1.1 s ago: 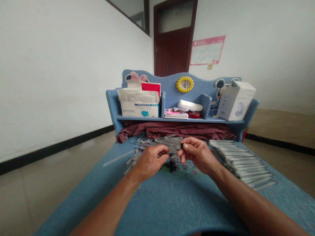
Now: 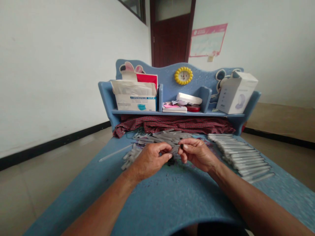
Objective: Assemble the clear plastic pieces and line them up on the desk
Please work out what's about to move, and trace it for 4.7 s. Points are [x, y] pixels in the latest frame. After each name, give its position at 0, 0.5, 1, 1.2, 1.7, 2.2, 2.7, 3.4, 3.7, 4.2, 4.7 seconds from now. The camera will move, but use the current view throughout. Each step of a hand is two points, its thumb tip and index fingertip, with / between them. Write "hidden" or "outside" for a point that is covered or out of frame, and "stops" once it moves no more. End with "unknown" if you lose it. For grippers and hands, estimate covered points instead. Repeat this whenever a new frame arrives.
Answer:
clear plastic pen barrel: [168, 153] [169, 153] [170, 154] [170, 155] [163, 168] [171, 159] [172, 162] stops
small black pen plug: [182, 146] [183, 145] [182, 145] [181, 146] [180, 146] [178, 152] hidden hidden hidden hidden hidden
left hand: [170, 156]/[173, 154] [170, 156]/[174, 156] [172, 157]/[174, 157] [171, 158]/[175, 159] [173, 160]/[175, 160] [171, 164]/[172, 164] [169, 167]/[169, 167] stops
right hand: [184, 147]/[180, 144] [185, 146]/[181, 144] [184, 146]/[182, 144] [184, 148]/[180, 146] [182, 148]/[180, 146] [180, 155]/[179, 153] [177, 154]/[183, 165] [176, 156]/[181, 165] [176, 157]/[181, 166] [175, 159]/[180, 164] [176, 154]/[182, 166]

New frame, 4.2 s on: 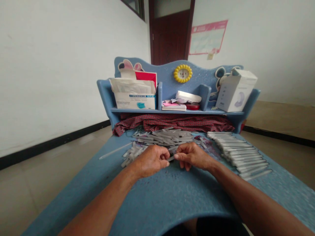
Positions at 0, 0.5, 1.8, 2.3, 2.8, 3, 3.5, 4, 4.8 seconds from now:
clear plastic pen barrel: [170, 159] [171, 159] [169, 158] [171, 159] [172, 159] [172, 155] [171, 148] stops
left hand: [168, 164]/[168, 165] [168, 164]/[168, 165] [142, 156]/[143, 158] [147, 164]/[154, 164] [153, 164]/[156, 166] [155, 159]/[155, 162] [153, 144]/[154, 141] [154, 142]/[151, 141] [152, 140]/[149, 140]
right hand: [174, 156]/[179, 162] [175, 151]/[181, 164] [179, 155]/[185, 162] [180, 157]/[186, 163] [182, 156]/[186, 162] [183, 152]/[188, 158] [182, 147]/[186, 155] [183, 144]/[187, 153] [182, 144]/[186, 154]

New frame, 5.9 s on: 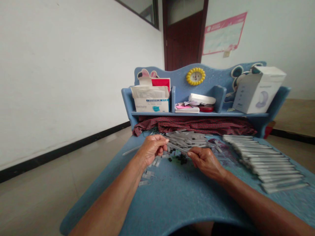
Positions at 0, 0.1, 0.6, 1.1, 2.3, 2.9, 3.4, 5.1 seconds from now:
clear plastic pen barrel: [179, 149] [180, 148] [181, 147] [215, 139] hidden hidden hidden hidden
left hand: [171, 140]/[167, 144] [171, 140]/[167, 144] [177, 140]/[172, 147] [171, 135]/[168, 143] [159, 142]/[158, 145] [153, 148]/[153, 151] [150, 149]/[152, 150] [168, 147]/[171, 145]
right hand: [189, 153]/[193, 162] [189, 152]/[193, 162] [186, 152]/[183, 151] [221, 144]/[218, 146] unknown

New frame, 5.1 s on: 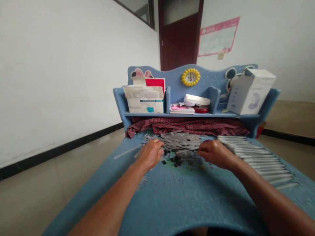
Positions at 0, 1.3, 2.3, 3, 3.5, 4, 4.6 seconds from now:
clear plastic pen barrel: hidden hidden [166, 159] [166, 164] [166, 167] [182, 157] [182, 156]
left hand: [162, 150]/[165, 147] [165, 144]/[166, 144] [175, 145]/[175, 141] [174, 145]/[174, 144] [177, 150]/[177, 148] [179, 156]/[181, 154] [180, 158]/[182, 156]
right hand: [200, 152]/[201, 157] [195, 145]/[192, 146] unknown

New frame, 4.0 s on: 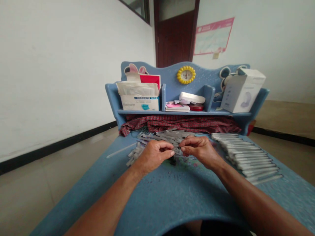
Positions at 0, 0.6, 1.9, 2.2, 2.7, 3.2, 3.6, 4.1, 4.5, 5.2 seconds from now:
clear plastic pen barrel: [177, 155] [177, 154] [176, 155] [176, 156] [177, 156] [176, 156] [176, 157] [178, 157] [179, 155] [172, 150]
left hand: [174, 153]/[176, 151] [175, 156]/[176, 154] [174, 160]/[176, 162] [174, 160]/[176, 161] [175, 162]/[176, 162] [174, 162]/[176, 162] [174, 162]/[176, 162] [176, 162]/[176, 162] [176, 159]/[178, 157] [159, 140]/[157, 130]
right hand: [182, 149]/[180, 149] [180, 152]/[178, 153] [178, 154]/[182, 162] [177, 156]/[180, 159] [178, 155]/[183, 164] [178, 156]/[183, 164] [177, 157]/[181, 163] [177, 158]/[183, 167] [179, 154]/[184, 166] [183, 149]/[187, 157]

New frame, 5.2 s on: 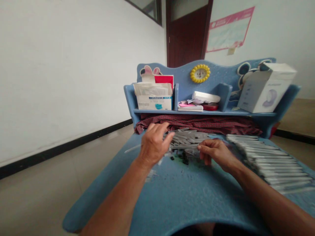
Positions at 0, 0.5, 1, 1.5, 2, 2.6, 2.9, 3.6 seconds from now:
clear plastic pen barrel: [186, 147] [188, 153] [186, 152] [190, 147] stops
left hand: [174, 137]/[172, 127] [169, 155]/[172, 157] [167, 154]/[168, 154] [168, 152]/[170, 153] [171, 151]/[172, 152] [172, 151]/[172, 151] [175, 151]/[175, 151] [176, 144]/[174, 145]
right hand: [197, 148]/[201, 156] [201, 150]/[204, 156] [197, 151]/[201, 157] [201, 149]/[204, 155] [203, 147]/[206, 153] [203, 145]/[207, 152] [204, 145]/[208, 152] [200, 149]/[204, 156]

